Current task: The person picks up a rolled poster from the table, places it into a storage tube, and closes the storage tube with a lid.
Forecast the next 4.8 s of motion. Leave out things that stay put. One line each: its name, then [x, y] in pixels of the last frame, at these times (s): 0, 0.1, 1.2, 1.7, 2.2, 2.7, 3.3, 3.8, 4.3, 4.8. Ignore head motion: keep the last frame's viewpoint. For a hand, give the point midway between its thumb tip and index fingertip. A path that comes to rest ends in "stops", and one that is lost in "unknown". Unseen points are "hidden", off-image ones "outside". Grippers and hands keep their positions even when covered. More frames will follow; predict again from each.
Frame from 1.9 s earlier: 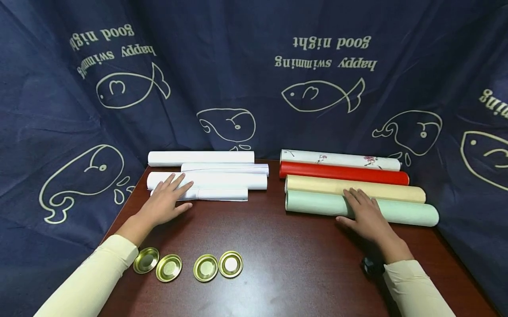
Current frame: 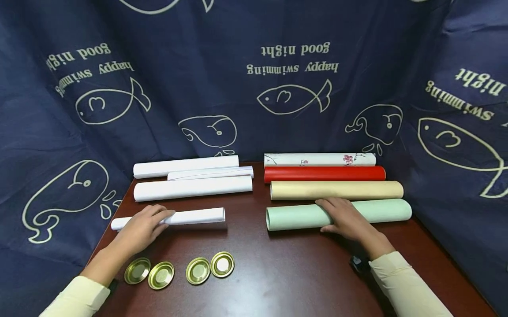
thin white rolled poster: [169, 218] [165, 220] [178, 221] [190, 219] [211, 218] [220, 224] stops
mint green storage tube: [340, 214] [339, 214] [328, 216] [321, 217] [316, 217] [313, 218] [314, 219] [310, 220] stops
left hand: [175, 218] [169, 222] [184, 222] [201, 218] [225, 218] [231, 222] [192, 227] [197, 224] [211, 225] [206, 226]
right hand: [324, 217] [323, 216] [311, 218] [304, 219] [300, 220] [298, 221] [300, 221] [296, 223] stops

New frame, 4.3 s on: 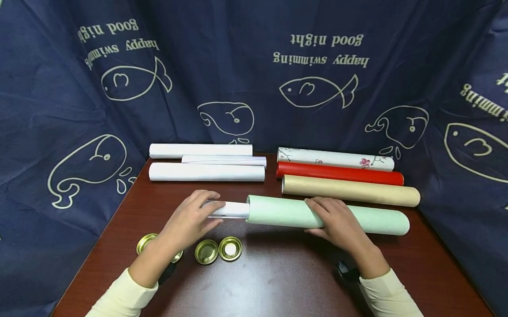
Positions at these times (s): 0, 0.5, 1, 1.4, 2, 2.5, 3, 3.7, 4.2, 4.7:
gold metal lid: [230, 248] [230, 248] [230, 248] [230, 248] [230, 248] [230, 248] [232, 249] [229, 234] [227, 221] [241, 213]
left hand: [227, 212] [222, 212] [236, 219] [242, 221] [240, 226] [245, 249] [240, 253] [239, 238] [241, 222] [248, 213]

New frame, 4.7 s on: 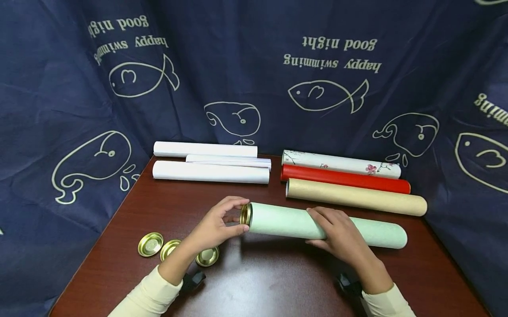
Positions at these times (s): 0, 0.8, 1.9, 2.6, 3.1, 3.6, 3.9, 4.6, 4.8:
long white rolled poster: [211, 173] [211, 173] [211, 173] [211, 173] [211, 174] [212, 175] [212, 177] [209, 182] [209, 183]
mint green storage tube: [327, 227] [327, 227] [360, 211] [358, 206] stops
cream storage tube: [356, 197] [356, 197] [356, 197] [356, 197] [356, 197] [356, 197] [356, 197] [349, 183] [349, 185]
gold metal lid: [246, 216] [247, 220] [288, 203] [287, 199] [287, 194] [287, 198] stops
left hand: [254, 216] [257, 222] [208, 169] [209, 167] [209, 169] [211, 172] [211, 177] [210, 182] [209, 183]
right hand: [312, 227] [309, 227] [341, 209] [340, 204] [338, 200] [341, 186] [341, 180] [331, 185] [330, 185]

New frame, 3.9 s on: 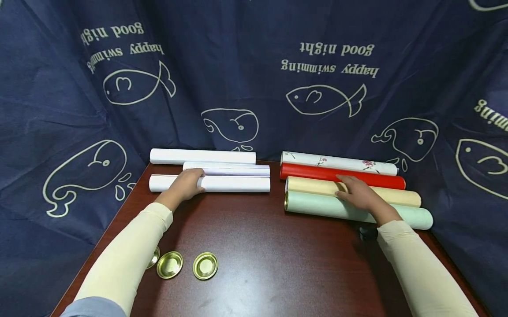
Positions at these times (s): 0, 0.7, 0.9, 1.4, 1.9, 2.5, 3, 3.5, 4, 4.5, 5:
long white rolled poster: [210, 184] [207, 190] [207, 191] [206, 191] [201, 195] [200, 196] [203, 193] [201, 196] [202, 204] [202, 207] [225, 211]
cream storage tube: [354, 191] [352, 191] [352, 192] [353, 195] [356, 195] [355, 186] [361, 179] [372, 214] [372, 229] [376, 232] [363, 233]
left hand: [209, 183] [207, 189] [207, 190] [206, 191] [201, 193] [200, 195] [202, 193] [198, 197] [200, 205] [201, 208] [227, 213]
right hand: [341, 185] [331, 190] [330, 190] [331, 189] [330, 189] [333, 181] [333, 175] [340, 204] [338, 222] [337, 225] [329, 224]

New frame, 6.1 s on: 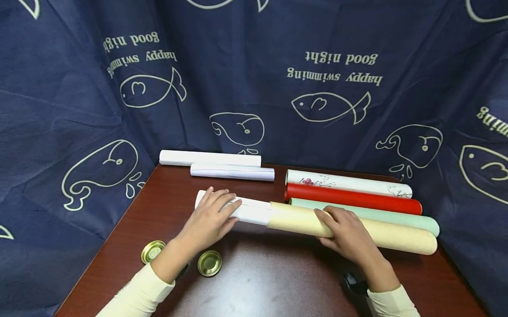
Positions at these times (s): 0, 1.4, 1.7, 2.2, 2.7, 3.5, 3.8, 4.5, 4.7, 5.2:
cream storage tube: [352, 228] [344, 230] [345, 228] [338, 227] [337, 230] [340, 230] [340, 231] [333, 234] [328, 235] [324, 236]
gold metal lid: [210, 263] [210, 263] [210, 263] [210, 263] [210, 263] [210, 263] [209, 261] [222, 244] [234, 229] [245, 227]
left hand: [244, 211] [242, 216] [245, 215] [261, 218] [264, 220] [226, 248] [221, 265] [235, 247] [243, 231] [254, 227]
right hand: [322, 226] [314, 227] [314, 225] [313, 226] [313, 226] [317, 226] [316, 226] [309, 232] [307, 234] [302, 236]

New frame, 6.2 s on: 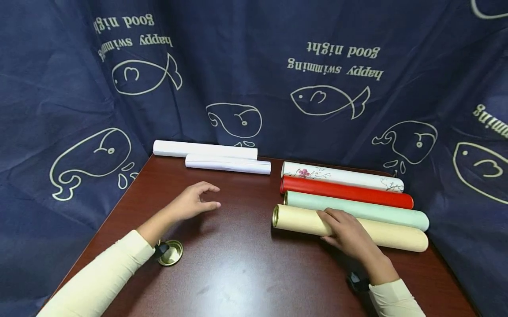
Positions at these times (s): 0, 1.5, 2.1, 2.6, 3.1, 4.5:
cream storage tube: [349, 229] [356, 210] stops
gold metal lid: [275, 217] [286, 199] stops
red storage tube: [346, 193] [346, 193] [346, 193] [346, 193] [343, 176] [332, 175]
left hand: [223, 199] [234, 166] [227, 169] [210, 169] [225, 167] [170, 227]
right hand: [322, 224] [339, 208] [346, 197] [339, 173] [327, 170] [310, 169]

